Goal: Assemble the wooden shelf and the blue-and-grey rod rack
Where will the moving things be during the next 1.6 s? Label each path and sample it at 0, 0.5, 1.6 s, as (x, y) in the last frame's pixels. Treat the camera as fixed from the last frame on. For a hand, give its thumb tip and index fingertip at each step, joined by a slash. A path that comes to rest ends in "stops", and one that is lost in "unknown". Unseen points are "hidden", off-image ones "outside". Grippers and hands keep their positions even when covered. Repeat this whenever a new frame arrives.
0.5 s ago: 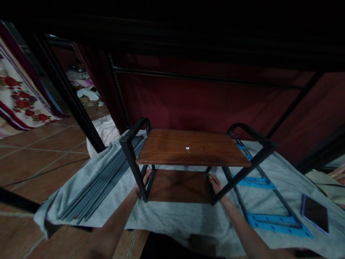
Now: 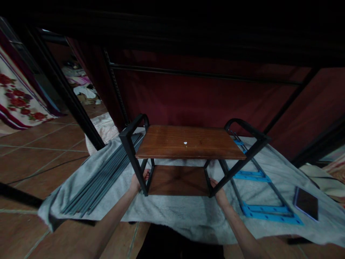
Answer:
left hand: (150, 171)/(149, 172) (147, 187)/(148, 184) (146, 182)/(147, 181)

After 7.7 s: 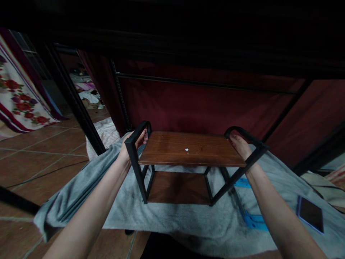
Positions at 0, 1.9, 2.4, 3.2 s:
right hand: (228, 135)/(229, 139) (228, 179)/(229, 179) (215, 201)/(216, 204) (214, 203)/(215, 204)

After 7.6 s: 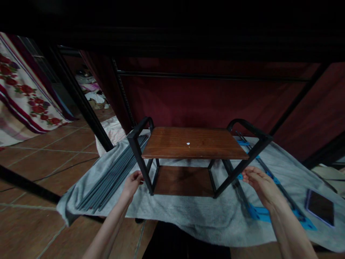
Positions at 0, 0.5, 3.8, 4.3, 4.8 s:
two-tier wooden shelf with black metal frame: (188, 154) (189, 154) outside outside outside
left hand: (146, 174)/(144, 176) (144, 147)/(142, 147) (289, 255)/outside (293, 256)/outside unknown
right hand: (245, 171)/(244, 169) (234, 163)/(236, 164) outside outside outside

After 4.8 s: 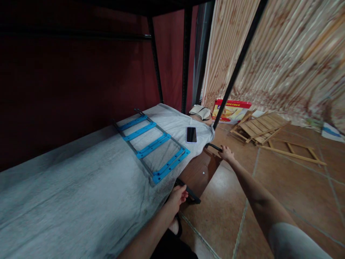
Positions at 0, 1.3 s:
right hand: (219, 152)/(221, 146) (189, 154)/(187, 146)

